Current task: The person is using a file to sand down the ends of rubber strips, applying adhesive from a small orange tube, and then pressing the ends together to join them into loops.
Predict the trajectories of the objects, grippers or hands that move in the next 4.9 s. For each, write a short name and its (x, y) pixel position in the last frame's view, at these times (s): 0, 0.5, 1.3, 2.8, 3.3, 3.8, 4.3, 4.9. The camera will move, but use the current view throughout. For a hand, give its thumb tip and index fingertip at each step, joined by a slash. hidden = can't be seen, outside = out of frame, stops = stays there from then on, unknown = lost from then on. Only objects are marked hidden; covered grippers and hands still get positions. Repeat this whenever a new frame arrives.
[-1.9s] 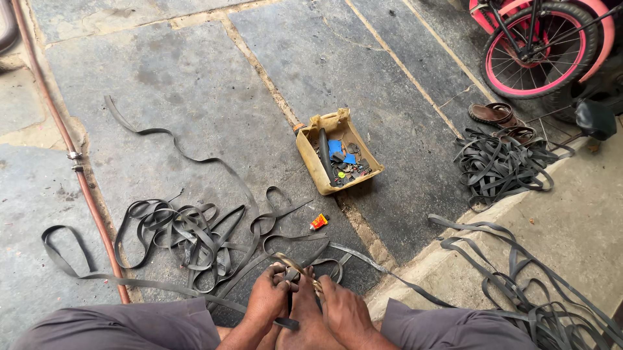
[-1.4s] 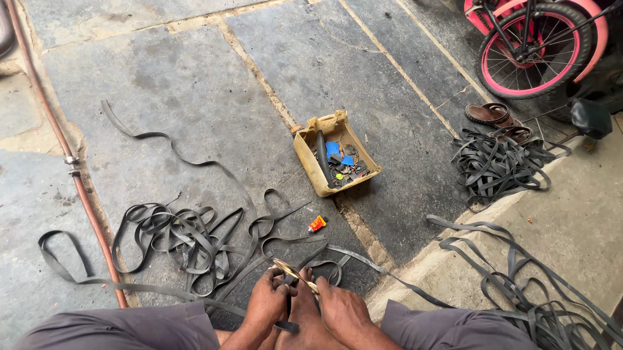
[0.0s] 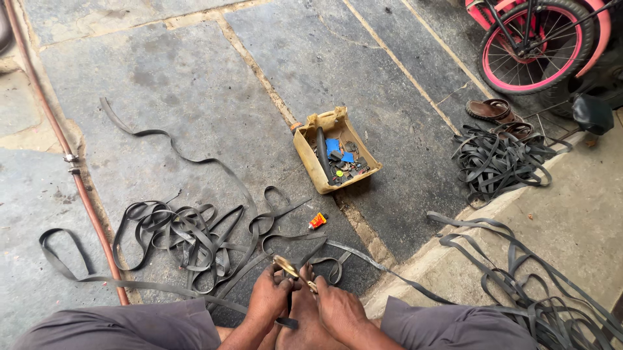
brass-handled scissors: (298, 275) (298, 277) (372, 232) (363, 216) stops
long dark rubber strip: (282, 322) (282, 322) (282, 320) (346, 297) (339, 293) (384, 284) outside (377, 329)
left hand: (288, 281)/(280, 266) (287, 280)/(283, 266) (291, 283)/(291, 279) (279, 292)/(273, 289) (315, 296)/(310, 294) (275, 278)/(269, 281) outside (347, 305)/(340, 292)
right hand: (318, 294)/(322, 289) (323, 297)/(326, 288) (375, 245)/(379, 233) (533, 302)/(534, 293) (367, 300)/(365, 267) (502, 297)/(512, 305) (537, 312)/(548, 317) (523, 289)/(534, 285)

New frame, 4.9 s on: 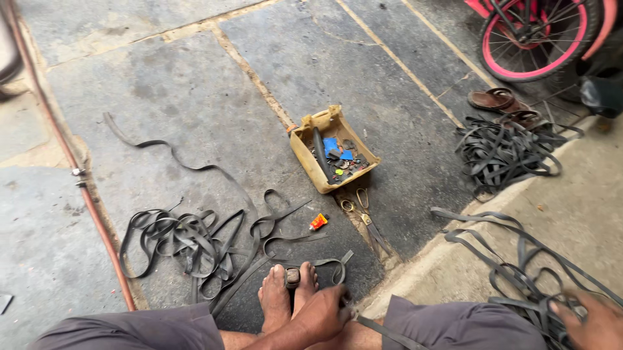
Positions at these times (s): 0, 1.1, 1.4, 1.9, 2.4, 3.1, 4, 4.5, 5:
long dark rubber strip: (192, 238) (192, 238) (192, 238) (197, 240) (201, 242) (271, 233) (300, 265) (310, 261) (289, 253)
left hand: (352, 309)/(345, 295) (323, 259)/(335, 258) (249, 231)/(238, 227) (218, 238)/(221, 236) (267, 230)/(271, 215) (175, 211)/(171, 198) (250, 258)/(250, 230) (252, 261)/(246, 270) (198, 271)/(189, 278)
right hand: (536, 285)/(549, 280) (315, 224)/(326, 193) (345, 259)/(352, 235) (347, 282)/(348, 261) (298, 251)/(301, 230) (375, 255)/(381, 264) (350, 280)/(352, 280) (371, 269)/(376, 270) (380, 240)/(382, 240)

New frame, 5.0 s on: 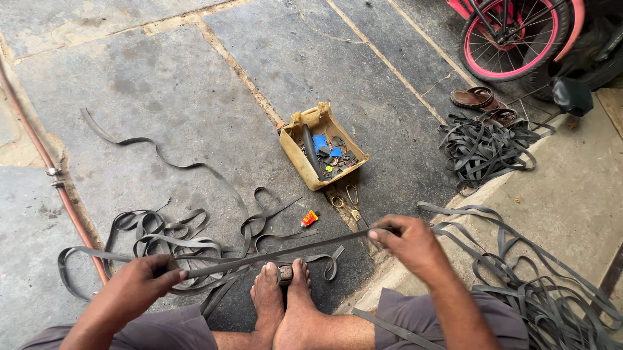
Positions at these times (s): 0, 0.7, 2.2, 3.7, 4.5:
long dark rubber strip: (282, 254) (301, 283) (318, 291) (296, 270) (296, 268)
left hand: (184, 274)/(175, 282) (302, 291)/(295, 305) (289, 293)/(284, 291) (297, 277)/(294, 284) (294, 277)/(294, 256)
right hand: (370, 239)/(372, 238) (306, 267)/(306, 282) (386, 298)/(381, 296) (308, 263)/(300, 268) (305, 268)/(305, 265)

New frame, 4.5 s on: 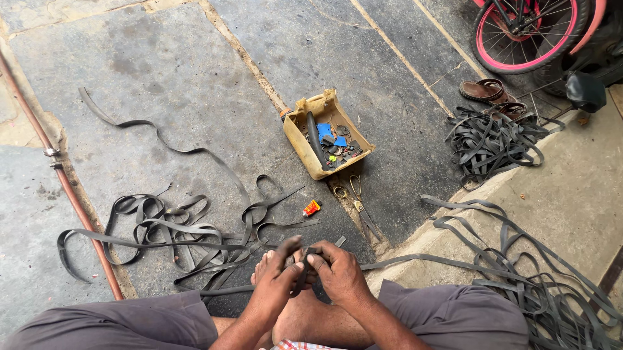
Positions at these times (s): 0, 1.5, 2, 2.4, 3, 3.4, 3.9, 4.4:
long dark rubber strip: (304, 257) (304, 267) (304, 268) (301, 268) (300, 264) (301, 271) (294, 288) (284, 295)
left hand: (298, 265)/(298, 244) (304, 276)/(305, 286) (302, 283)/(299, 253) (303, 277)/(308, 277) (297, 271)/(306, 279) (301, 277)/(308, 285) (298, 292)/(304, 300) (295, 301)/(296, 306)
right hand: (310, 256)/(309, 253) (306, 263)/(307, 249) (302, 275)/(298, 259) (303, 270)/(300, 255) (307, 262)/(308, 255) (301, 269)/(307, 262) (295, 279)/(298, 260) (283, 266)/(286, 241)

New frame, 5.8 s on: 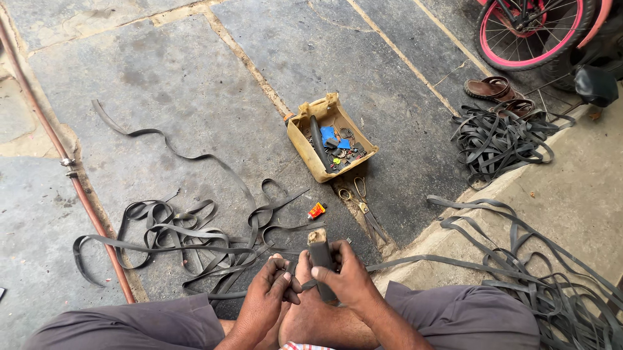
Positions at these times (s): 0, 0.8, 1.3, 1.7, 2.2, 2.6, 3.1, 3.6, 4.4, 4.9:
long dark rubber strip: (304, 287) (309, 268) (309, 265) (309, 272) (310, 266) (314, 274) (308, 268) (308, 263) (315, 283) (314, 277)
wooden file block wrapped in sandpaper: (322, 265) (339, 248) (331, 264) (339, 246) (338, 258) (342, 244) (336, 261) (331, 267) (340, 242) (340, 240)
left hand: (288, 273)/(292, 269) (306, 278)/(309, 273) (303, 276)/(307, 270) (307, 278)/(311, 268) (305, 279)/(309, 268) (305, 282)/(310, 266) (303, 277)/(305, 268) (303, 274)/(308, 269) (308, 286)/(310, 275) (306, 285)/(310, 272)
right hand: (313, 268)/(326, 244) (332, 234)/(354, 208) (326, 248)/(343, 218) (333, 230)/(354, 210) (332, 244)/(353, 217) (338, 229)/(358, 208) (331, 244)/(350, 218) (326, 253)/(346, 223) (336, 224)/(357, 205) (336, 225)/(358, 205)

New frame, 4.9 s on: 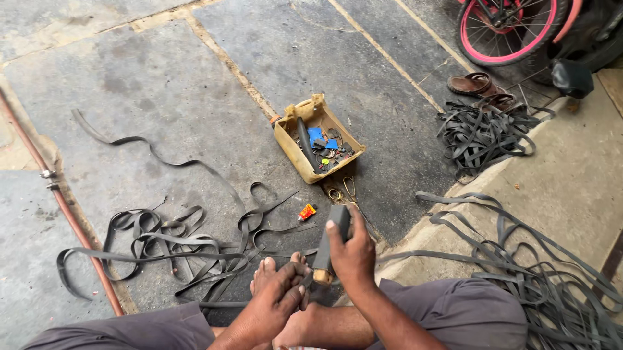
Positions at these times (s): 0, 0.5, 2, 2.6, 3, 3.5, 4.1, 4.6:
long dark rubber strip: (307, 280) (305, 285) (294, 270) (304, 279) (296, 280) (300, 281) (308, 280) (307, 279)
wooden file block wrapped in sandpaper: (331, 243) (340, 247) (332, 262) (323, 254) (315, 264) (322, 260) (336, 245) (337, 250)
left hand: (299, 289)/(303, 276) (298, 288)/(304, 268) (292, 278)/(297, 274) (301, 286)/(304, 269) (299, 283)/(302, 267) (300, 287)/(303, 275) stops
right hand: (327, 227)/(348, 206) (338, 228)/(351, 210) (321, 257)/(331, 226) (319, 235)/(338, 211) (312, 247)/(328, 219) (317, 238)/(333, 214) (331, 229)/(352, 207) (331, 235)/(352, 211)

